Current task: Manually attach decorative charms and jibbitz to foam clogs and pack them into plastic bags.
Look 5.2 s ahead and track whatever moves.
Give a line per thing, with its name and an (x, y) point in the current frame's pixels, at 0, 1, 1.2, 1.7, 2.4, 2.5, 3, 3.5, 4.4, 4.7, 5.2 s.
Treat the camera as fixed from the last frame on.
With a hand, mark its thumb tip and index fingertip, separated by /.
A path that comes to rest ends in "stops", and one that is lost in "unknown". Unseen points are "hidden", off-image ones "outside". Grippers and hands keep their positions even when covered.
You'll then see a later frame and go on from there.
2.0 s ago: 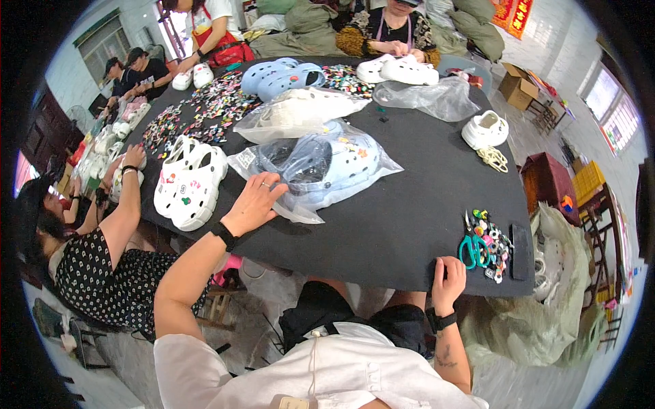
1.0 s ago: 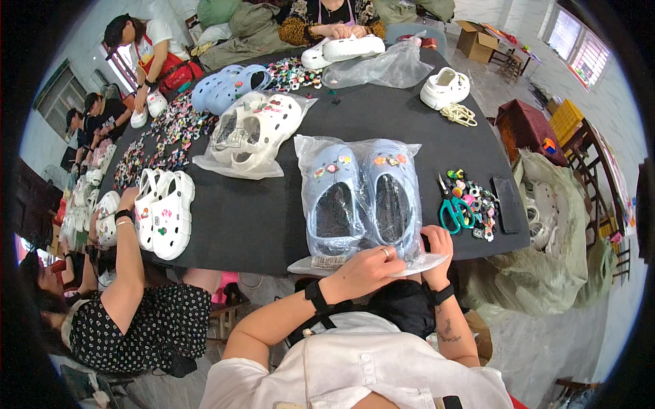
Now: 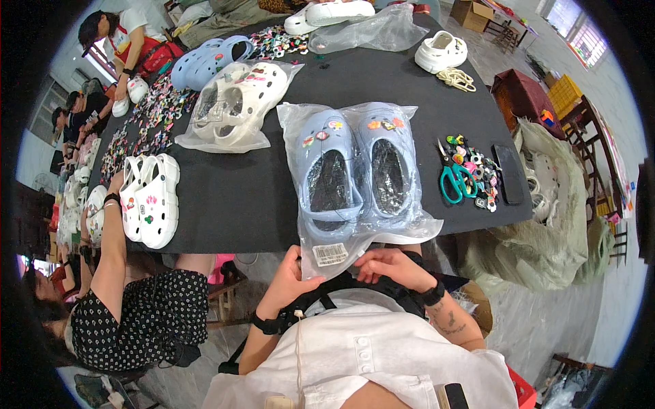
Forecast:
pair of light blue clogs with charms: (356, 167) (356, 167) (356, 167) (356, 167) (367, 166) (369, 170) (368, 176) (357, 191) (384, 187) (384, 185) (359, 205)
clear plastic bag with barcode label: (356, 184) (357, 189) (365, 186) (364, 180) (372, 185) (372, 188) (373, 186) (348, 170) (369, 152) (367, 144) (346, 171)
left hand: (325, 277)/(313, 252) (307, 267)/(292, 242) (314, 261)/(287, 239) (331, 246)/(333, 239) (348, 237)/(349, 232) (329, 185)/(330, 183) (342, 113)/(335, 119) (290, 82)/(281, 87) (287, 85)/(298, 91) (280, 86)/(275, 80) (333, 100)/(324, 104)
right hand: (367, 265)/(358, 267) (452, 232)/(446, 246) (471, 220)/(462, 237) (371, 280)/(365, 267) (369, 249)/(373, 209) (364, 248)/(372, 208) (382, 244)/(381, 218) (397, 272)/(404, 244) (399, 274)/(414, 246) (399, 271)/(399, 259) (401, 271)/(393, 268)

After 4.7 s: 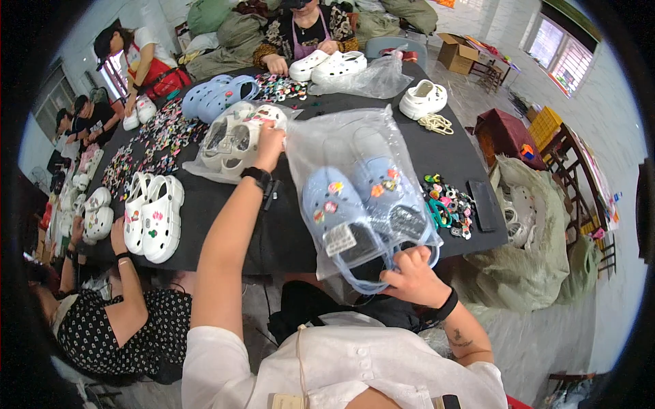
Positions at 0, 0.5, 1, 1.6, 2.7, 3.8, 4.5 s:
pair of light blue clogs with charms: (368, 217) (347, 234) (412, 234) (427, 198) (340, 215) stops
clear plastic bag with barcode label: (355, 184) (336, 209) (312, 195) (314, 202) (283, 207) stops
teal-handled scissors: (438, 210) (438, 210) (438, 210) (438, 210) (438, 210) (432, 214) (409, 292)
left hand: (284, 128)/(279, 122) (328, 145)/(320, 147) (271, 121)/(265, 122) (336, 285)/(350, 253) (316, 272)/(313, 265) (320, 309)/(313, 296) (307, 290)/(308, 283)
right hand: (382, 293)/(382, 280) (384, 292)/(377, 289) (441, 300)/(451, 283) (419, 288)/(452, 268) (447, 223)/(451, 213) (436, 228)/(443, 207) (409, 317)/(394, 288)

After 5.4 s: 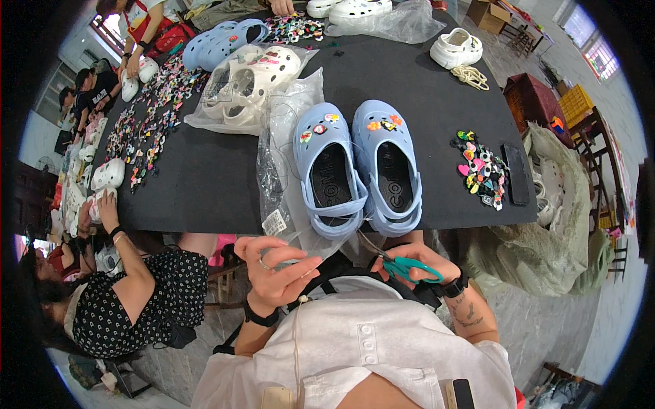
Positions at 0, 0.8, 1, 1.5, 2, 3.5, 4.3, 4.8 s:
pair of light blue clogs with charms: (357, 169) (357, 169) (357, 169) (357, 169) (357, 169) (357, 169) (355, 168) (354, 184)
teal-handled scissors: (402, 264) (430, 258) (465, 217) (451, 187) (456, 191) stops
left hand: (316, 271)/(316, 262) (218, 247)/(223, 239) (154, 259)/(157, 241) (245, 232)/(207, 213) (371, 282)/(395, 267) (281, 206)/(262, 178) (312, 223)/(297, 191) (234, 228)/(221, 205)
right hand: (415, 275)/(376, 268) (429, 281)/(403, 245) (455, 220)/(458, 193) (453, 193)/(459, 180) (408, 282)/(397, 256) (493, 241)/(492, 239) (358, 168)/(387, 170) (397, 190)/(405, 181)

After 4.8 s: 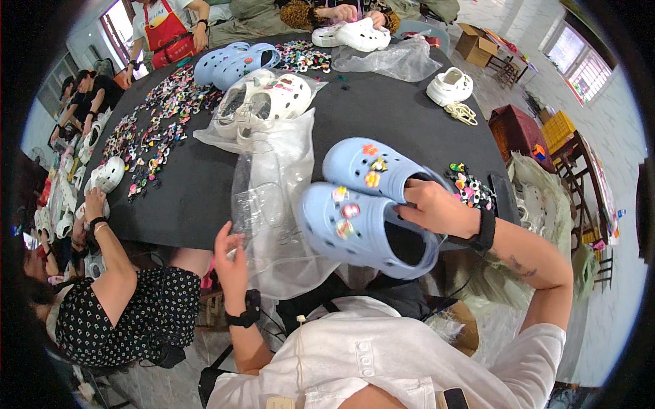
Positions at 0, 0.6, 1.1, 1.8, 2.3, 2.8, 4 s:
pair of light blue clogs with charms: (368, 208) (372, 207) (369, 208) (383, 186) stops
clear plastic bag with barcode label: (276, 204) (276, 204) (276, 204) (276, 204) (272, 208) (373, 257) (375, 254)
left hand: (241, 247)/(230, 223) (232, 250)/(218, 230) (356, 268)/(321, 209) (321, 257)/(281, 200) (268, 255)/(253, 241) (370, 308)/(379, 279) (372, 284)/(380, 254)
right hand: (402, 215)/(409, 207) (386, 188)/(376, 186) (404, 232)/(403, 191) (402, 197)/(402, 165) (400, 247)/(402, 199) (374, 305)/(363, 241) (374, 287)/(364, 264)

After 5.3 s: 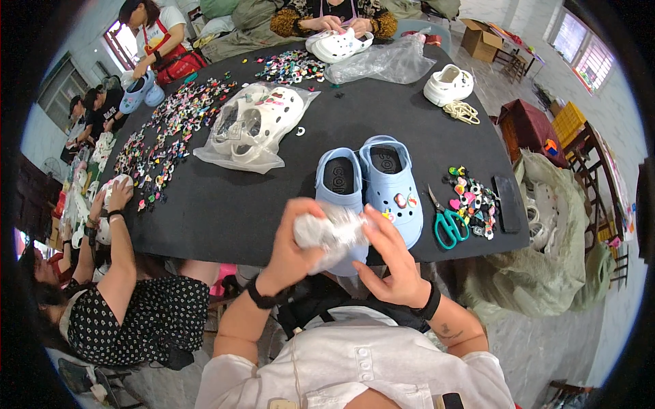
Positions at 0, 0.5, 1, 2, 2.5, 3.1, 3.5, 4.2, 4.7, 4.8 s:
pair of light blue clogs with charms: (369, 194) (366, 205) (368, 203) (368, 206) (367, 202) (368, 202) (365, 203) (371, 208) (365, 209) (364, 213)
clear plastic bag with barcode label: (330, 233) (342, 176) (339, 175) (338, 182) (343, 187) (348, 189) (348, 189) hidden hidden hidden
left hand: (322, 247)/(319, 214) (337, 171)/(348, 167) (332, 197)/(346, 160) (357, 221)/(334, 169) (355, 225)/(343, 195) (345, 238)/(325, 183) (359, 280)/(328, 218) (363, 227)/(361, 188) (388, 215)/(380, 194) (379, 225)/(369, 209)
right hand: (360, 261)/(355, 231) (346, 279)/(340, 230) (345, 279)/(340, 230) (344, 284)/(339, 237) (346, 281)/(339, 233) (364, 266)/(372, 226) (378, 254)/(415, 199) (437, 230)/(446, 211) (431, 226)/(426, 220) (432, 226)/(427, 220)

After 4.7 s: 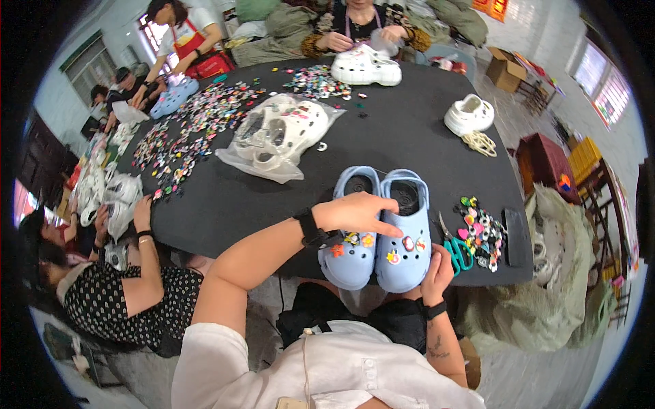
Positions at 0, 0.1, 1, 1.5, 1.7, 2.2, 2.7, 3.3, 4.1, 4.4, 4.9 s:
pair of light blue clogs with charms: (376, 230) (375, 234) (181, 201) stops
white clogs in a clear plastic bag: (123, 199) (123, 199) (123, 199) (123, 199) (123, 199) (123, 199) (256, 120) (291, 167) (358, 233) (366, 230) (372, 235)
left hand: (396, 238)/(391, 217) (387, 247)/(380, 230) (168, 213)/(169, 201) (197, 186)/(200, 165) (255, 181)/(257, 157) (293, 182)/(289, 167) (259, 165)/(231, 135) (297, 216)/(306, 210) (291, 258)/(293, 248) (306, 254)/(308, 231) (347, 245)/(348, 217)
right hand: (437, 253)/(433, 246) (438, 253)/(434, 247) (432, 252)/(430, 250) (430, 251)/(428, 251) (429, 252)/(428, 250) (424, 253)/(425, 253) (421, 254)/(423, 254) (423, 258)/(424, 260) (431, 258)/(441, 244) (428, 259)/(436, 248) (430, 259)/(435, 246)

